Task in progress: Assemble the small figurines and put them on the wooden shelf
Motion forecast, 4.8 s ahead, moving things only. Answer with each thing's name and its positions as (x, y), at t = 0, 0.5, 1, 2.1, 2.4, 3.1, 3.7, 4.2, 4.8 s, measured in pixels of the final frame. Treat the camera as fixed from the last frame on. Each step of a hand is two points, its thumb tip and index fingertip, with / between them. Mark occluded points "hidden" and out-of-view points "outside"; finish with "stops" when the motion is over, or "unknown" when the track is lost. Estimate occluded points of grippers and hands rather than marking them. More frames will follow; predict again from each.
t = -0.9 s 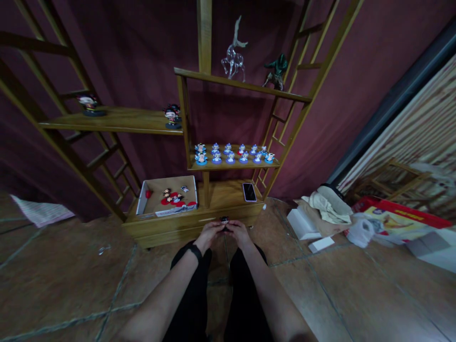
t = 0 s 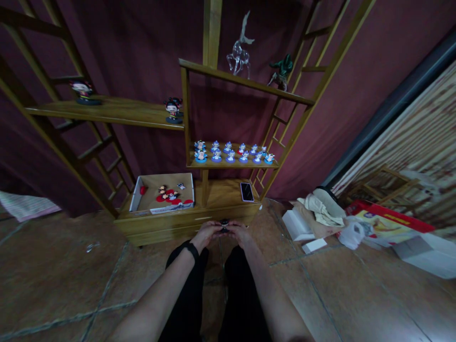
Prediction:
left hand: (225, 228)/(222, 226) (225, 226)/(224, 223) (228, 227)/(223, 225) (229, 225)/(227, 220) (229, 225)/(229, 220) (227, 221)/(229, 219) (226, 225)/(226, 222) (225, 225)/(222, 219) (225, 225)/(220, 219)
right hand: (226, 226)/(228, 226) (226, 224)/(228, 224) (227, 225)/(229, 224) (231, 218)/(228, 220) (231, 219)/(228, 221) (232, 217)/(229, 219) (227, 226)/(228, 222) stops

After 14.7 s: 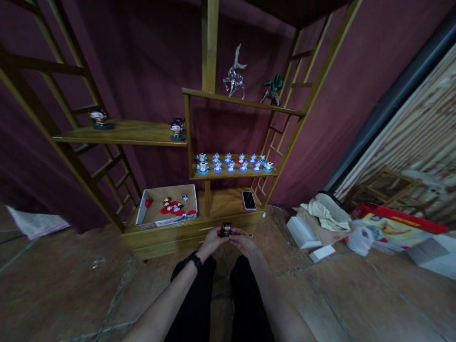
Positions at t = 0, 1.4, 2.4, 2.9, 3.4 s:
black-haired doll figurine on dark base: (226, 230) (172, 202) (95, 142) hidden hidden
left hand: (229, 240)/(229, 231) (184, 209)/(178, 206) (118, 157)/(113, 148) unknown
right hand: (230, 237)/(231, 230) (231, 233)/(231, 230) (235, 234)/(240, 234) (235, 232)/(237, 231) (234, 232)/(237, 231)

